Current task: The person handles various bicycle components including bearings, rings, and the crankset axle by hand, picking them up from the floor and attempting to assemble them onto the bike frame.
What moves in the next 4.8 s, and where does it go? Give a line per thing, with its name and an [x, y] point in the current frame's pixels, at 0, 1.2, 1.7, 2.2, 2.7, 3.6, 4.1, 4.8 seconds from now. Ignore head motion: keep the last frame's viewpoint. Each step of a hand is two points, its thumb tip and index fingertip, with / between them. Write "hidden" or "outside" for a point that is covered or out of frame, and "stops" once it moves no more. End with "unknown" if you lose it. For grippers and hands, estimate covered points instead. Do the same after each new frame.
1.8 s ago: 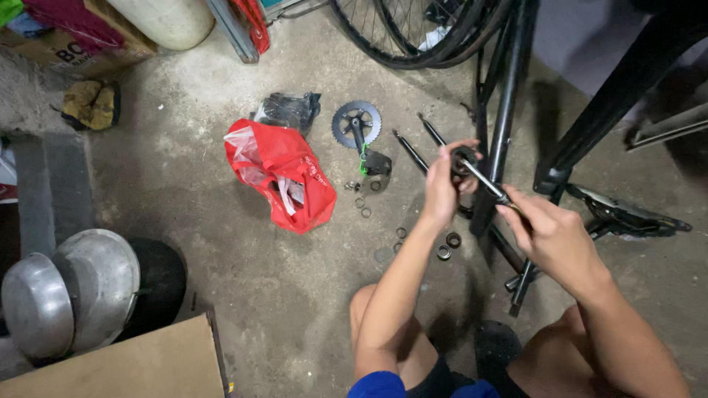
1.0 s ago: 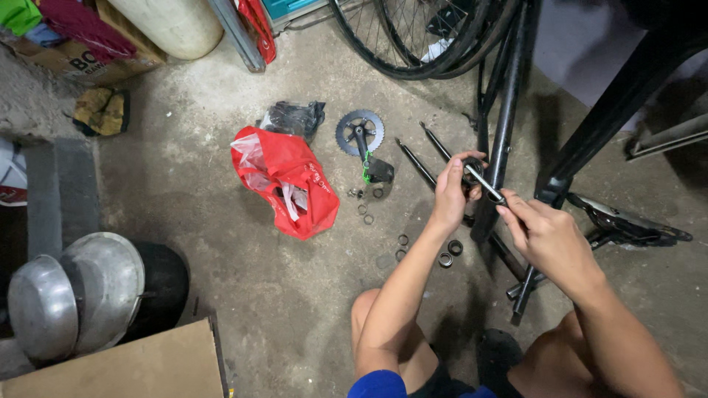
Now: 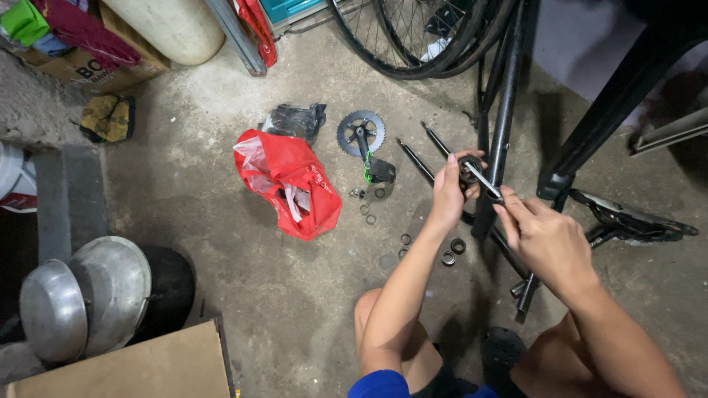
screwdriver with striped handle: [499, 198] [495, 198] [495, 197] [498, 195] [515, 196] [519, 198] [529, 194] [517, 205]
left hand: [449, 156]/[480, 155] [450, 165]/[465, 150] [454, 168]/[460, 150] [448, 162]/[458, 144] [451, 170]/[465, 145] [449, 172]/[469, 144] [442, 166]/[469, 148] [454, 168]/[473, 144]
right hand: [499, 209]/[502, 191] [493, 209]/[499, 191] [492, 207]/[498, 188] [497, 207]/[504, 186] [517, 207]/[522, 189] [523, 220]/[528, 184] [534, 216]/[538, 185] [525, 226]/[523, 199]

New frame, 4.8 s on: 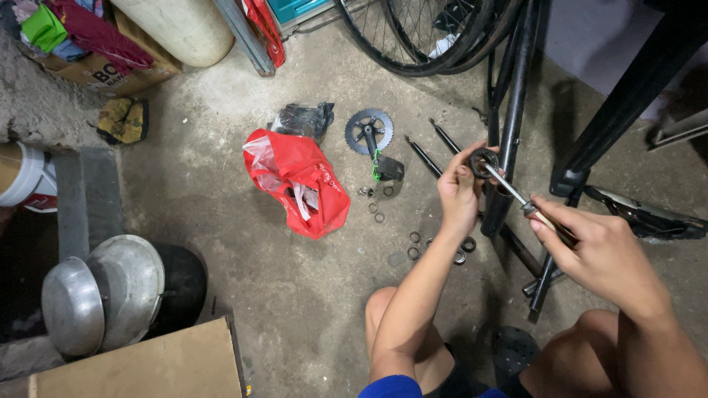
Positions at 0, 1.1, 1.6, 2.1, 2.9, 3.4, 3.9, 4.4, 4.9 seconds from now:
screwdriver with striped handle: [528, 207] [532, 205] [533, 204] [518, 201] [491, 206] [488, 207] [520, 213] [489, 227] [501, 225]
black headset bearing cup: [483, 163] [495, 165] [498, 166] [483, 167] [457, 174] [455, 173] [450, 160] [460, 181] [475, 184]
left hand: [461, 168]/[482, 143] [499, 181]/[488, 153] [507, 186]/[494, 148] [489, 175]/[483, 148] [441, 153]/[456, 164] [441, 157]/[451, 162] [432, 162]/[439, 147] [439, 178]/[455, 167] [455, 186]/[468, 172]
right hand: [536, 228]/[534, 200] [535, 222]/[540, 196] [537, 220]/[539, 195] [522, 217]/[521, 195] [498, 224]/[496, 197] [493, 220]/[492, 200] [526, 233]/[527, 206] [490, 242]/[498, 217] [501, 242]/[509, 219]

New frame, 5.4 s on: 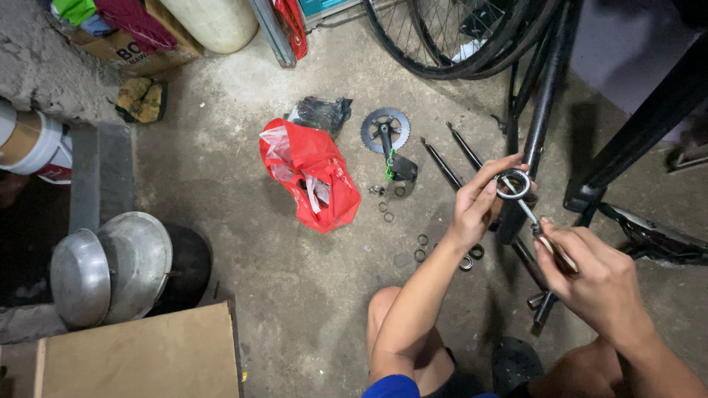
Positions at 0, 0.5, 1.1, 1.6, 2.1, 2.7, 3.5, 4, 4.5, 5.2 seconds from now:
screwdriver with striped handle: [537, 228] [533, 230] [521, 232] [515, 232] [511, 233] [510, 230] [504, 231] [510, 234] [575, 218] [541, 245]
black headset bearing cup: [512, 184] [508, 188] [500, 185] [500, 184] [500, 186] [498, 188] [498, 185] [487, 183] [527, 202] [499, 199]
left hand: [495, 183]/[515, 161] [534, 208]/[518, 163] [521, 187]/[505, 170] [521, 186]/[503, 165] [522, 190]/[505, 168] [521, 195]/[504, 162] [518, 188]/[505, 172] [506, 188]/[495, 166] [541, 210]/[535, 183] [514, 202]/[504, 178]
right hand: [538, 245]/[546, 231] [536, 248]/[547, 235] [516, 243]/[523, 228] [514, 242]/[523, 224] [512, 239]/[521, 229] [515, 242]/[524, 226] [507, 233]/[517, 221] [520, 251]/[526, 220] [544, 227]/[554, 200] [552, 230]/[532, 235]

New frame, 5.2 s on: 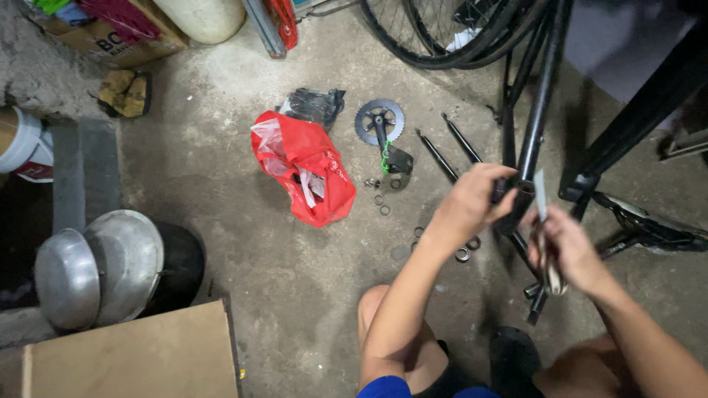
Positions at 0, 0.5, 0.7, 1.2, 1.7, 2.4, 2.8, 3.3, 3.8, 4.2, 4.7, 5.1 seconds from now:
screwdriver with striped handle: [545, 235] [464, 297] [473, 281] stops
black headset bearing cup: [501, 189] [494, 184] [491, 179] hidden hidden hidden [523, 190] [516, 186] [526, 186] [542, 183] [539, 185] [536, 192]
thin ball bearing retainer ring: hidden hidden hidden hidden hidden hidden [532, 184] [560, 188] [572, 192] [581, 189] [574, 187] [568, 188]
left hand: [517, 192]/[507, 168] [500, 190]/[497, 165] [492, 188]/[494, 162] [510, 185]/[521, 165] [520, 189]/[529, 170] [520, 193]/[537, 163] [519, 191]/[538, 160] [539, 195]/[528, 160] [549, 205]/[530, 164] [553, 210]/[542, 192] [543, 207]/[527, 189] [550, 217]/[534, 198]
right hand: [551, 220]/[530, 225] [456, 298]/[454, 287] [453, 267]/[457, 264] [535, 184]/[526, 179] [529, 191]/[524, 187] [530, 189]/[516, 184] [539, 189]/[525, 185] [584, 189]/[568, 180] [598, 192]/[577, 185] [608, 187]/[580, 183] [591, 187]/[578, 181] [587, 187]/[573, 182]

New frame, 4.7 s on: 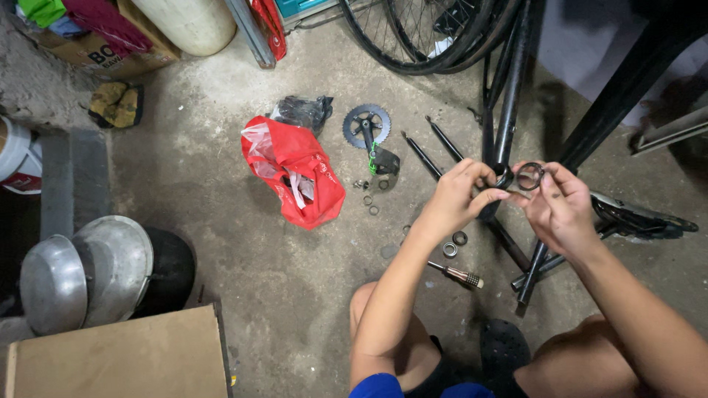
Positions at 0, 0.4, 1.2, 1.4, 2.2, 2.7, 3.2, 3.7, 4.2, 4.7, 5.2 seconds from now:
black headset bearing cup: [500, 177] [498, 184] [493, 174] [491, 173] [395, 218] [409, 236] hidden hidden hidden hidden hidden
thin ball bearing retainer ring: [530, 177] [525, 178] [533, 165] [539, 163] [498, 205] [486, 209] [521, 197] [539, 195] [557, 186] [587, 188] [594, 196]
silver headset bearing cup: [424, 248] [424, 248] [424, 248] [424, 248] [424, 248] [424, 248] [426, 238] [513, 205] [568, 213] [605, 215] [620, 229]
left hand: [505, 196]/[490, 182] [512, 206]/[498, 190] [508, 193]/[499, 150] [506, 188]/[495, 152] [398, 229]/[396, 207] [417, 259]/[411, 235] [431, 241]/[424, 224] [516, 206]/[518, 159] [550, 207]/[544, 155] [576, 205]/[578, 159] [582, 217]/[592, 179]
right hand: [545, 176]/[533, 172] [542, 176]/[530, 173] [555, 160]/[544, 152] [562, 158]/[549, 147] [512, 202]/[492, 187] [500, 211]/[483, 194] [539, 197]/[513, 181] [541, 217]/[544, 171] [556, 208]/[562, 167] [588, 207]/[594, 165] [601, 231]/[598, 173]

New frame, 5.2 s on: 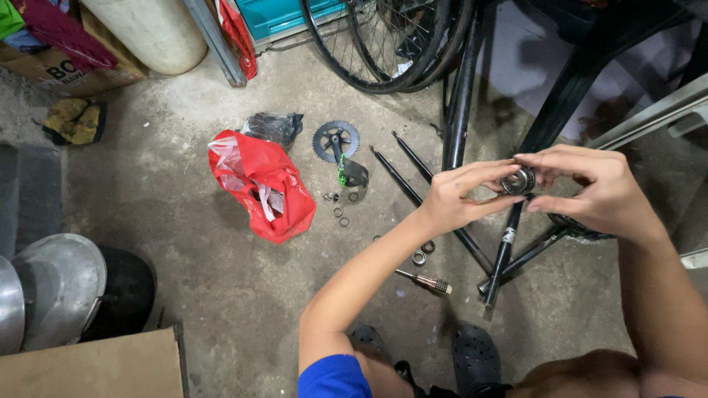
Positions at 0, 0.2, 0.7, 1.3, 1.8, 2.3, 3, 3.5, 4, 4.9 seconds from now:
thin ball bearing retainer ring: [519, 179] [515, 180] [514, 172] [529, 158] [546, 155] [516, 156] [507, 156] [514, 134] [510, 133] [489, 134]
silver headset bearing cup: [515, 181] [511, 182] [505, 175] [506, 170] [504, 170] [466, 162] hidden hidden hidden [436, 119]
left hand: [512, 199]/[515, 164] [510, 199]/[512, 164] [509, 191]/[511, 155] [511, 190]/[508, 145] [509, 190]/[512, 150] [500, 158]/[498, 142] [490, 160]/[489, 147] [465, 141]/[464, 135] [454, 131]/[452, 135] [459, 121]/[443, 111]
right hand: [526, 209]/[520, 158] [536, 198]/[528, 162] [516, 192]/[517, 174] [545, 164]/[534, 160] [567, 156]/[552, 157] [532, 160]/[521, 152] [527, 155]/[514, 150] [529, 132]/[522, 131] [522, 131]/[515, 131] [498, 132]/[491, 133]

